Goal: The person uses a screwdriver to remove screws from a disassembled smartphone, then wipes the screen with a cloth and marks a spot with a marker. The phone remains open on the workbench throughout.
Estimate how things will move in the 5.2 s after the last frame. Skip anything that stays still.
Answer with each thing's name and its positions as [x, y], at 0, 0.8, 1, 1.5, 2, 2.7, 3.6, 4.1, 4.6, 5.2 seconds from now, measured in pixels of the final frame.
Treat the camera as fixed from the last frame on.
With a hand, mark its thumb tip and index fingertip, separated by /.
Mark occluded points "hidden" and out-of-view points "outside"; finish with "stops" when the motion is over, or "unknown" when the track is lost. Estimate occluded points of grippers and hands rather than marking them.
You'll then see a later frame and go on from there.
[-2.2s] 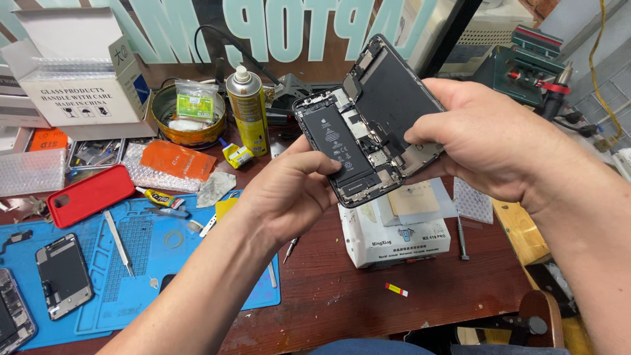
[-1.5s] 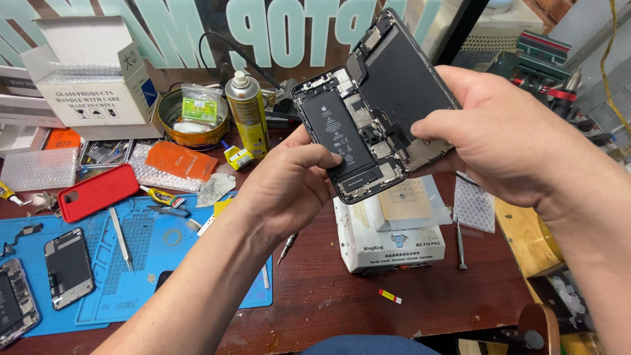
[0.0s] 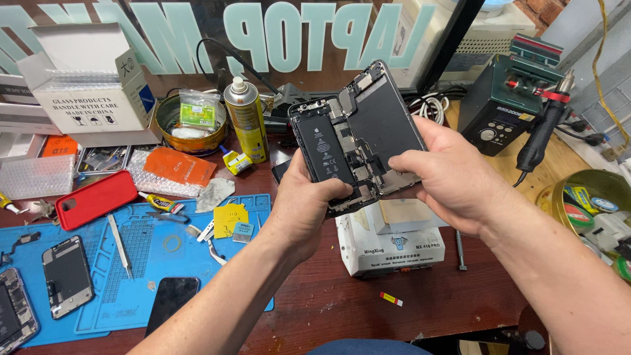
opened black smartphone: [357, 146] [363, 143] [363, 146] [375, 156] [385, 165] [398, 166] [405, 167] stops
left hand: [349, 189]/[337, 148] [350, 178]/[347, 144] [350, 180]/[351, 144] [360, 185]/[361, 167] [386, 177]/[403, 176] [376, 169]/[358, 164] [292, 163]/[288, 162] [38, 147]/[42, 152] outside outside
right hand: [389, 158]/[373, 134] [403, 157]/[384, 136] [403, 158]/[384, 138] [412, 171]/[396, 150] [399, 187]/[403, 164] [423, 197]/[419, 156] [316, 160]/[305, 158] [101, 164]/[101, 144] outside/[3, 172] outside

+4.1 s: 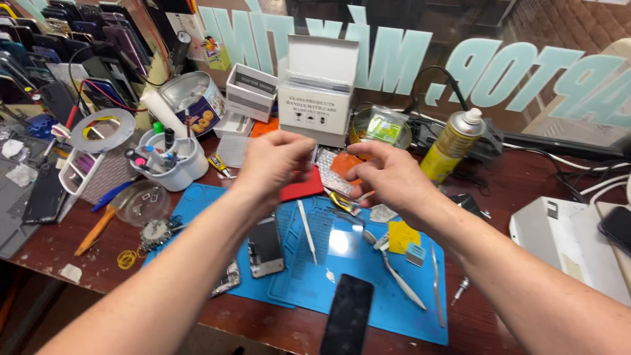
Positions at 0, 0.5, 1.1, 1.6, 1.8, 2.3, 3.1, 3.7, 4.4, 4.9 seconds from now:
white roll of sticker sheet: [163, 113] [126, 93] [202, 99] [284, 157] [318, 173] [333, 177] [319, 175] [262, 183] [210, 154] hidden
tiny round white sticker: hidden hidden hidden hidden hidden hidden hidden [336, 168] [382, 183] outside
left hand: [310, 143]/[306, 147] [142, 103]/[122, 101] [218, 132]/[216, 116] [312, 146]/[315, 145] [332, 172]/[338, 156] [342, 175]/[348, 156] [335, 176]/[338, 160] [267, 183]/[266, 174] [301, 154]/[301, 145] [550, 223]/[553, 194]
right hand: [357, 170]/[348, 151] [258, 155]/[261, 151] [265, 112]/[272, 112] [309, 165]/[320, 133] [357, 168]/[368, 138] [359, 182]/[358, 169] [347, 176]/[344, 175] [338, 167]/[335, 169] [387, 182]/[381, 186] outside

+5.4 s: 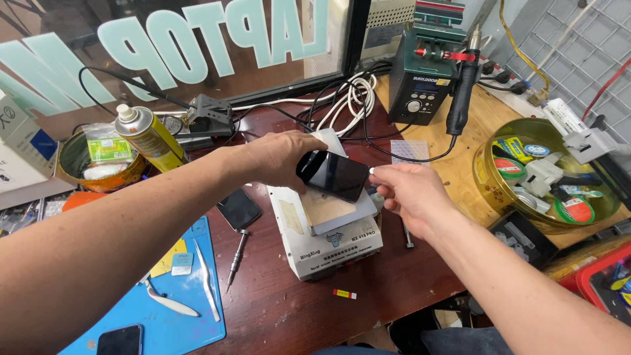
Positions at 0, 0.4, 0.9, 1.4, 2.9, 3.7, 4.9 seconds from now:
opened black smartphone: [333, 175] [324, 182] [314, 196] [306, 181] [311, 183] [316, 189] [313, 198]
tiny round white sticker: [372, 171] [355, 171] [361, 153] [339, 146] [302, 150] hidden hidden
left hand: [298, 194]/[324, 147] [292, 201]/[307, 159] [299, 208]/[295, 181] [286, 142]/[294, 153] [276, 136]/[291, 149] [286, 165]/[293, 169] [135, 273]/[132, 271]
right hand: [376, 171]/[375, 174] [360, 170]/[360, 175] [364, 154]/[364, 155] [343, 145]/[345, 147] [317, 137]/[323, 122] [327, 167]/[322, 153] [261, 199]/[254, 181]

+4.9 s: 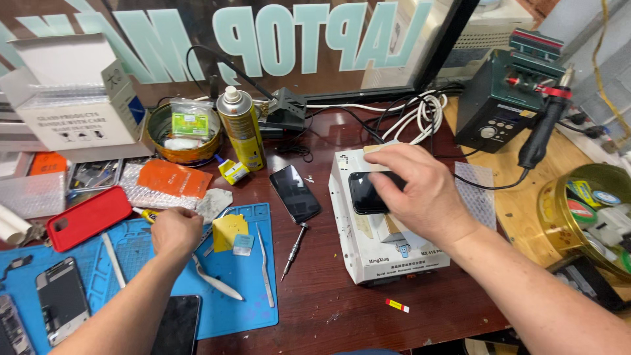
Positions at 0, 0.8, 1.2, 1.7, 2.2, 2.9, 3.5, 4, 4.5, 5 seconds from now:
crumpled white wiping cloth: [213, 203] [235, 146] [231, 98] hidden hidden [211, 75] [428, 165] [490, 180] [451, 189] [463, 149]
left hand: [198, 219]/[193, 216] [232, 160]/[232, 160] [212, 124]/[183, 70] [227, 102]/[201, 96] [225, 103]/[199, 97] [215, 152]/[199, 134] [295, 178]/[295, 169] [368, 179]/[356, 145] [372, 213]/[372, 157] [375, 153]/[368, 157]
right hand: [374, 177]/[372, 159] [231, 154]/[227, 140] [226, 85]/[227, 78] [208, 89]/[204, 84] [207, 93]/[204, 87] [205, 66]/[203, 58] [439, 153]/[428, 146] [503, 170]/[489, 163] [459, 181]/[448, 167] [474, 143]/[476, 137]

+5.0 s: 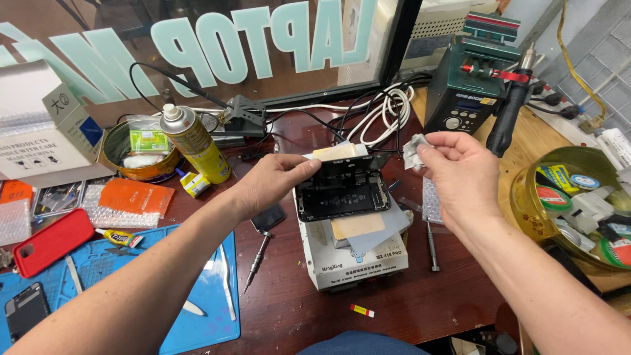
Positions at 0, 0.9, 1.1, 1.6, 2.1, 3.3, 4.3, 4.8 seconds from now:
opened black smartphone: [341, 189] [332, 183] [327, 185] [327, 186] [337, 181] [346, 182] stops
crumpled white wiping cloth: [414, 152] [340, 159] [320, 164] [319, 159] [337, 147] [333, 142] [324, 146] [336, 145]
left hand: [317, 164]/[318, 167] [301, 132]/[320, 141] [303, 132]/[319, 139] [304, 132]/[318, 138] [302, 132]/[318, 142] [315, 145]/[321, 142] [319, 159]/[316, 150] [319, 160]/[318, 153]
right hand: [422, 146]/[425, 139] [343, 158]/[348, 161] [324, 165]/[327, 166] [319, 157]/[321, 158] [339, 143]/[343, 145] [329, 135]/[330, 131] [315, 140]/[314, 137] [330, 137]/[331, 134]

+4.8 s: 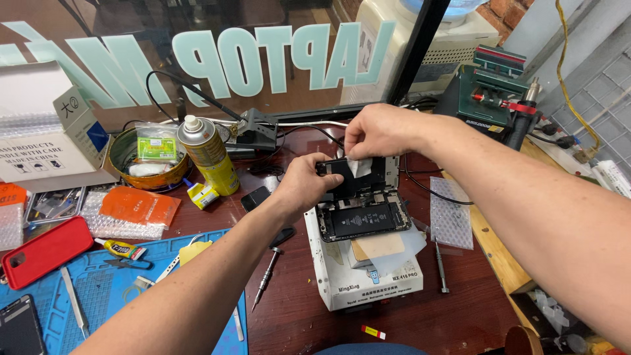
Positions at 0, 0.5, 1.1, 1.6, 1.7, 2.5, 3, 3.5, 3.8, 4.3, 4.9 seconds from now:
crumpled white wiping cloth: [360, 166] [388, 162] [393, 172] [399, 179] [401, 179] [390, 196] [355, 241] [370, 228] [339, 225] [385, 223] [420, 201]
right hand: [355, 158]/[354, 155] [395, 153]/[391, 151] [403, 167]/[401, 166] [417, 173]/[417, 170] [418, 174]/[417, 171] [407, 201]/[403, 183] [364, 254]/[362, 251] [378, 223]/[378, 218] [345, 216]/[347, 212] [396, 229]/[395, 223] [430, 195]/[425, 191]

